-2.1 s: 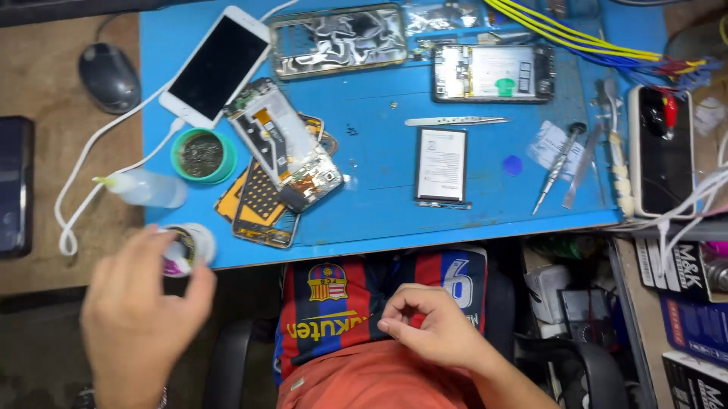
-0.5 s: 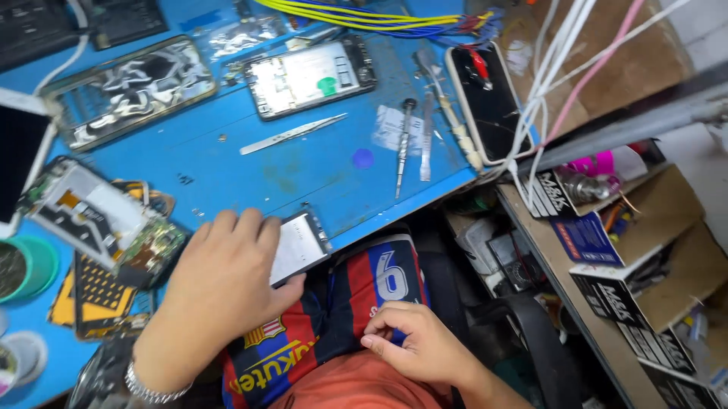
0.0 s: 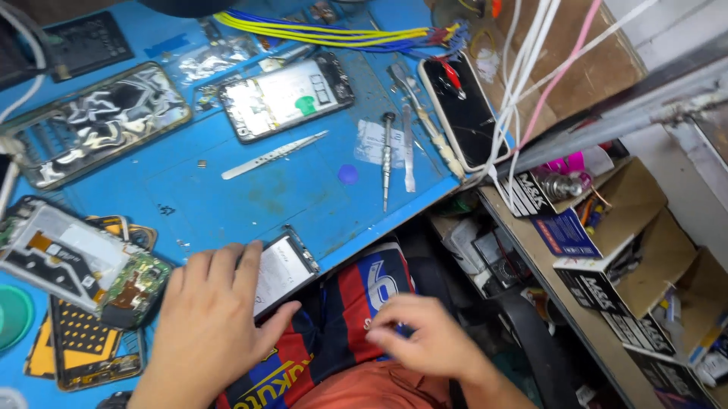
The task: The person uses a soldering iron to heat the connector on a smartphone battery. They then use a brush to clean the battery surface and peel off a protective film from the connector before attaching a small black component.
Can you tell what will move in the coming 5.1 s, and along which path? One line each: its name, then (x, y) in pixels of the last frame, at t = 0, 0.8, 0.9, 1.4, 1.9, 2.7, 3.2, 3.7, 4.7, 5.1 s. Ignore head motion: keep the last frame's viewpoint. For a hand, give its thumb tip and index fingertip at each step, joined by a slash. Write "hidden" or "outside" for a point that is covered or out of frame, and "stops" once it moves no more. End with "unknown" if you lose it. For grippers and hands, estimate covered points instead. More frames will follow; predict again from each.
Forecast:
toothbrush: (427, 123) (432, 108) (433, 106) (407, 121) (404, 124) (403, 125) (403, 124) (403, 125) (414, 136) (414, 138)
clear squeeze bottle: outside outside outside outside (249, 266) (258, 258) (261, 256) (265, 258) (168, 325) outside
left hand: (294, 306)/(257, 244) outside outside outside (209, 286)/(237, 243) (219, 278)/(251, 235) (228, 276)/(254, 233) (226, 277)/(256, 235) (190, 342)/(158, 304) outside

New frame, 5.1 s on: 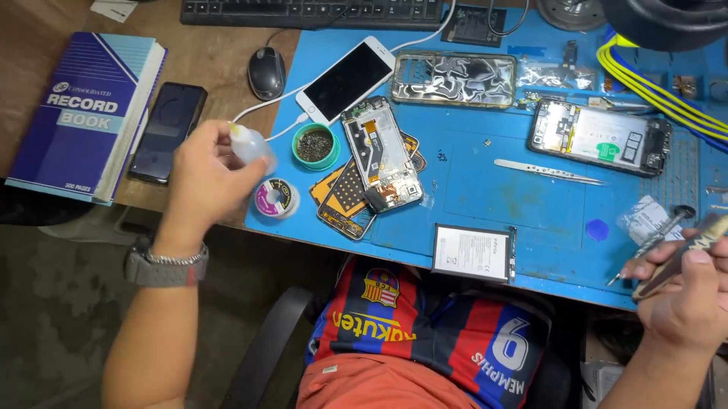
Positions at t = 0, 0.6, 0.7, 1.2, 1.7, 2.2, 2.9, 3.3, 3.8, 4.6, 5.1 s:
smartphone battery: (473, 252) (473, 252) (473, 252) (484, 252) stops
toothbrush: (694, 248) (583, 320) (566, 328) (530, 323) (529, 324) (534, 327) (536, 330) (528, 326) (530, 327) (528, 314) (527, 316)
clear squeeze bottle: (251, 148) (278, 151) stops
left hand: (269, 164)/(247, 141) (322, 268)/(307, 242) (389, 296)/(380, 265) (493, 277)/(483, 259) stops
right hand: (692, 253)/(686, 237) (577, 347)/(594, 316) (560, 355)/(573, 320) (526, 357)/(528, 314) (527, 357)/(528, 314) (531, 354)/(528, 309) (528, 358)/(526, 313) (529, 364)/(524, 321) (528, 354)/(525, 316) (528, 339)/(530, 304) (524, 357)/(527, 319)

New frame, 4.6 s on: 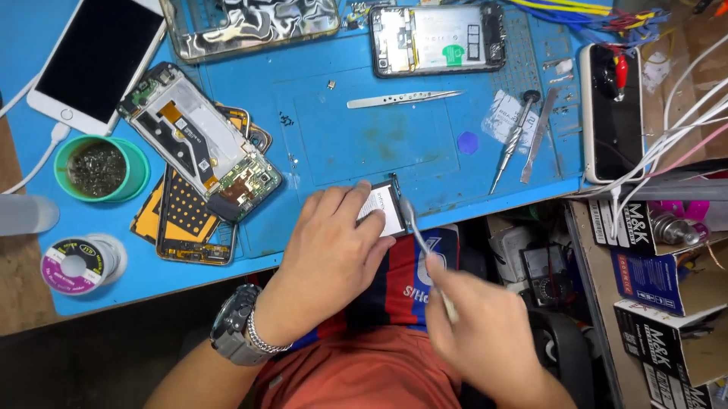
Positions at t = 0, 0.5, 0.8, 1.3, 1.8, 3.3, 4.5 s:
smartphone battery: (379, 210) (377, 213) (377, 217) (375, 213) (380, 213) (366, 242) (358, 237)
toothbrush: (432, 260) (431, 263) (440, 274) (439, 275) (433, 257) (474, 264) (458, 261)
left hand: (389, 241)/(373, 227) (388, 244)/(371, 229) (388, 243)/(371, 228) (386, 241)/(370, 227) (389, 242)/(372, 230) (345, 239)/(354, 214) (371, 265)/(349, 208)
right hand: (439, 284)/(431, 251) (442, 304)/(433, 265) (443, 301)/(433, 263) (440, 300)/(430, 265) (446, 301)/(433, 267) (480, 309)/(483, 264) (476, 284)/(456, 257)

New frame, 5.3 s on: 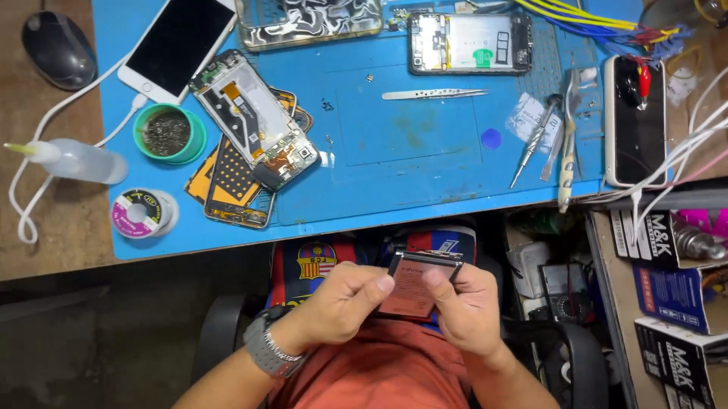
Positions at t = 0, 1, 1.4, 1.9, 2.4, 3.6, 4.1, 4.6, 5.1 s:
smartphone battery: (419, 285) (401, 331) (400, 330) (390, 330) (392, 324) (391, 329) (380, 332) stops
small black tape piece: (267, 176) (267, 176) (267, 176) (267, 176) (265, 181) (350, 266) (372, 279) (374, 296) (379, 303)
left hand: (388, 281)/(363, 306) (384, 281)/(393, 292) (378, 299)/(387, 301) (333, 262)/(327, 263) (248, 185)/(255, 185) (336, 268)/(333, 266) (362, 283)/(357, 283) (362, 296)/(356, 298) (364, 305)/(365, 308)
right hand: (430, 277)/(414, 269) (397, 315)/(416, 337) (395, 315)/(415, 333) (384, 316)/(390, 330) (388, 312)/(389, 325) (388, 320)/(389, 330) (382, 324)/(376, 324) (384, 337)/(380, 326) (378, 332)/(391, 336)

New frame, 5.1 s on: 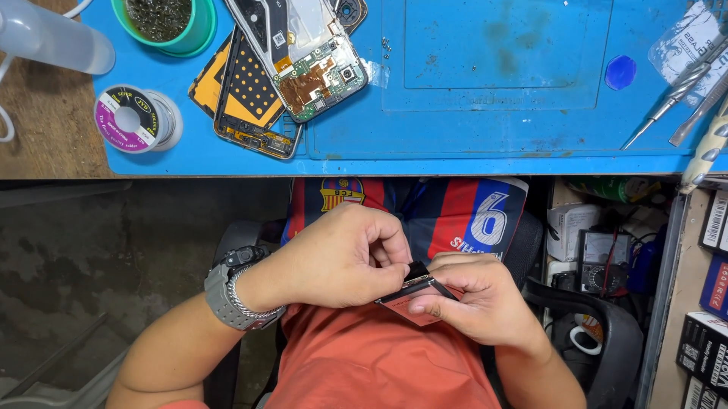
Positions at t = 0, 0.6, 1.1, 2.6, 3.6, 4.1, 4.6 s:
smartphone battery: (416, 301) (421, 295) (421, 297) (421, 293) (408, 312) (433, 254) (421, 246)
small black tape piece: (415, 270) (416, 266) (416, 267) (418, 264) (412, 241) (426, 240) (441, 239)
left hand: (398, 273)/(398, 277) (401, 272)/(400, 278) (400, 271)/(400, 279) (405, 266)/(398, 268) (405, 236)/(402, 238) (424, 274)/(425, 270) (430, 246)/(427, 246)
right hand: (410, 305)/(423, 309) (409, 298)/(417, 298) (408, 298)/(425, 303) (409, 293)/(423, 294) (410, 321)/(405, 309) (439, 257)/(430, 244) (442, 272)/(467, 232)

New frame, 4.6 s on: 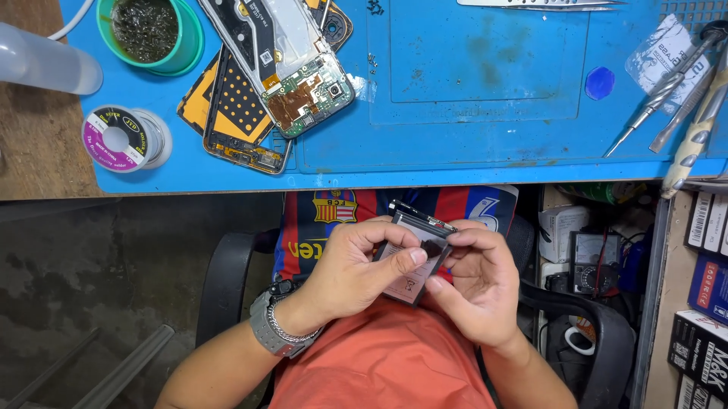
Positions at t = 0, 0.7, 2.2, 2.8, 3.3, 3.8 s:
smartphone battery: (412, 256) (397, 271) (383, 258) (385, 254) (387, 249) (390, 247)
small black tape piece: (431, 248) (492, 280) (427, 276) (414, 270) (413, 263) (410, 262)
left hand: (420, 255)/(418, 255) (402, 268)/(385, 248) (394, 273)/(390, 238) (393, 266)/(390, 231) (396, 263)/(388, 228) (399, 260)/(387, 228)
right hand: (434, 280)/(457, 240) (489, 286)/(490, 277) (427, 280)/(435, 240) (414, 273)/(427, 236) (411, 266)/(426, 232) (410, 264)/(423, 231)

